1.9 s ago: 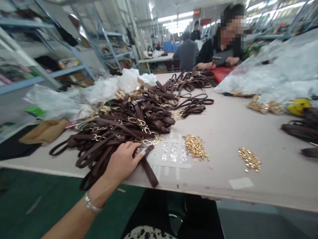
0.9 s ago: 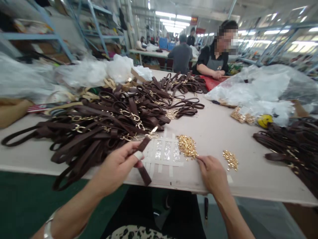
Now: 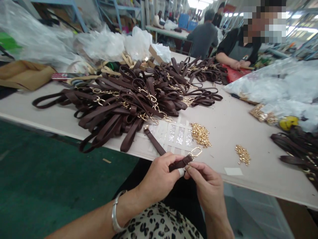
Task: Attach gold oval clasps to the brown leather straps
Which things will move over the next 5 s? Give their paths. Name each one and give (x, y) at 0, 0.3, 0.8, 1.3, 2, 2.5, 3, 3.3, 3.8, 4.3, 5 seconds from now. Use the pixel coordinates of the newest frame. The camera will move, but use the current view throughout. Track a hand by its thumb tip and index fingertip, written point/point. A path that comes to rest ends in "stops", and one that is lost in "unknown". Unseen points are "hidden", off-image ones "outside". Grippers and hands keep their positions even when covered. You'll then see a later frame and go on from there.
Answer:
brown leather strap with gold clasp: (181, 163) (181, 165) (176, 170) (180, 170) (187, 172) (187, 172) (188, 174) (190, 176) (205, 187) (224, 210) (224, 210)
brown leather strap with gold clasp: (155, 143) (155, 143) (155, 143) (155, 143) (155, 143) (155, 143) (155, 143) (155, 143) (155, 143) (158, 149) (155, 136)
left hand: (183, 170)/(191, 162) (181, 172)/(194, 164) (179, 174)/(191, 165) (194, 173)/(199, 162) (200, 181)/(202, 175) (192, 177)/(199, 172) (186, 178)/(198, 173) (188, 180)/(201, 175) (194, 181)/(201, 179) (154, 141)/(154, 143) (148, 142)/(154, 133)
right hand: (189, 168)/(188, 166) (188, 170)/(187, 167) (189, 171)/(191, 174) (233, 165)/(232, 163) (235, 162)/(235, 161) (197, 176)/(200, 174) (197, 178)/(202, 175) (199, 179)/(205, 176) (210, 186)/(219, 180) (256, 198)/(258, 198) (200, 152)/(200, 147)

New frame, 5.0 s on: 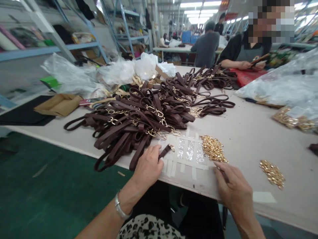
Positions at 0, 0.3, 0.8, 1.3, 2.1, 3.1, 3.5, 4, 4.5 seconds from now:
brown leather strap with gold clasp: (164, 152) (175, 167) (187, 195) (194, 205) (198, 206) (204, 195) (206, 195) (206, 194) (198, 195)
left hand: (158, 158)/(163, 148) (169, 172)/(177, 169) (193, 200)/(200, 205) (193, 208)/(200, 209) (195, 212)/(207, 216) (207, 199)/(208, 189) (209, 203)/(211, 198) (210, 204)/(214, 196) (199, 202)/(211, 192)
right hand: (216, 171)/(215, 164) (209, 191)/(207, 185) (204, 210)/(200, 208) (202, 219)/(200, 216) (201, 212)/(200, 209) (288, 189)/(289, 185) (284, 186)/(280, 181) (253, 194)/(258, 191) (209, 203)/(210, 199)

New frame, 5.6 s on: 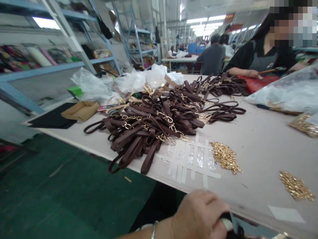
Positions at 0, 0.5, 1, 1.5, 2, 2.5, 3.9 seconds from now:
brown leather strap with gold clasp: (229, 222) outside hidden hidden hidden hidden hidden
brown leather strap with gold clasp: hidden (165, 133) (174, 133) (180, 184) (181, 184) (186, 190) (202, 198)
left hand: (223, 221)/(228, 211) (164, 131)/(166, 133) (170, 138)/(174, 136) (190, 176)/(196, 178) (189, 176)/(196, 177) (194, 184)/(201, 185) (205, 201)/(217, 195)

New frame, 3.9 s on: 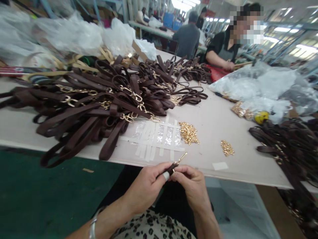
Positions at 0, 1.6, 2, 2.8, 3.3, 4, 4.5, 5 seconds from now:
brown leather strap with gold clasp: (168, 171) (166, 125) (156, 145) (170, 153) (168, 150) (166, 145) (170, 144) (202, 142)
left hand: (170, 174)/(181, 166) (166, 130)/(165, 130) (164, 133)/(166, 128) (171, 134)/(168, 128) unknown
right hand: (173, 173)/(173, 173) (211, 137)/(216, 133) (211, 136)/(216, 132) (213, 133)/(216, 131) (212, 130)/(215, 130) (209, 135)/(210, 130) (224, 149)/(222, 146) (221, 154)/(217, 150)

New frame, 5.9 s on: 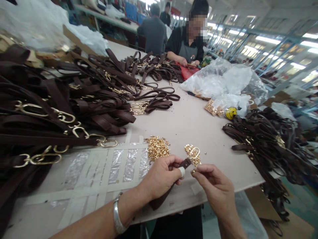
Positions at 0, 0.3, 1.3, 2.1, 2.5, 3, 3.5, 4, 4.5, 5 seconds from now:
brown leather strap with gold clasp: (179, 170) (180, 167) (187, 176) (225, 181) (247, 184) stops
brown leather strap with gold clasp: hidden hidden (75, 144) (85, 144) (80, 146) (118, 197) (156, 198) (156, 199) (164, 198) (161, 186)
left hand: (186, 173)/(189, 168) (182, 173)/(191, 169) (182, 181)/(194, 177) (89, 144)/(98, 143) (82, 143)/(92, 145) (137, 183)/(148, 167) (159, 208)/(172, 193) (158, 205)/(173, 196) (159, 205)/(173, 201) (162, 190)/(169, 175)
right hand: (196, 173)/(197, 170) (190, 174)/(190, 171) (192, 176)/(203, 168) unknown

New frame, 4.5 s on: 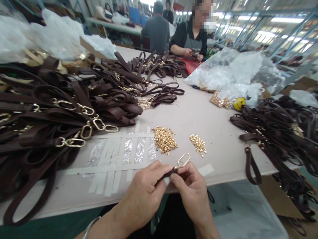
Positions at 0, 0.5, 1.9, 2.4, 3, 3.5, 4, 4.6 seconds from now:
brown leather strap with gold clasp: (168, 174) (165, 164) (175, 177) (206, 169) (240, 160) stops
brown leather strap with gold clasp: hidden hidden (32, 186) (41, 171) (50, 155) (90, 147) (146, 175) (150, 176)
left hand: (164, 180)/(177, 178) (166, 167)/(173, 157) (166, 187)/(178, 177) (86, 135)/(100, 137) (60, 146)/(68, 140) (96, 153)/(115, 133) (153, 177)/(159, 172) (147, 183)/(161, 172)
right hand: (172, 174)/(178, 176) (205, 157)/(204, 154) (174, 179)/(188, 161) unknown

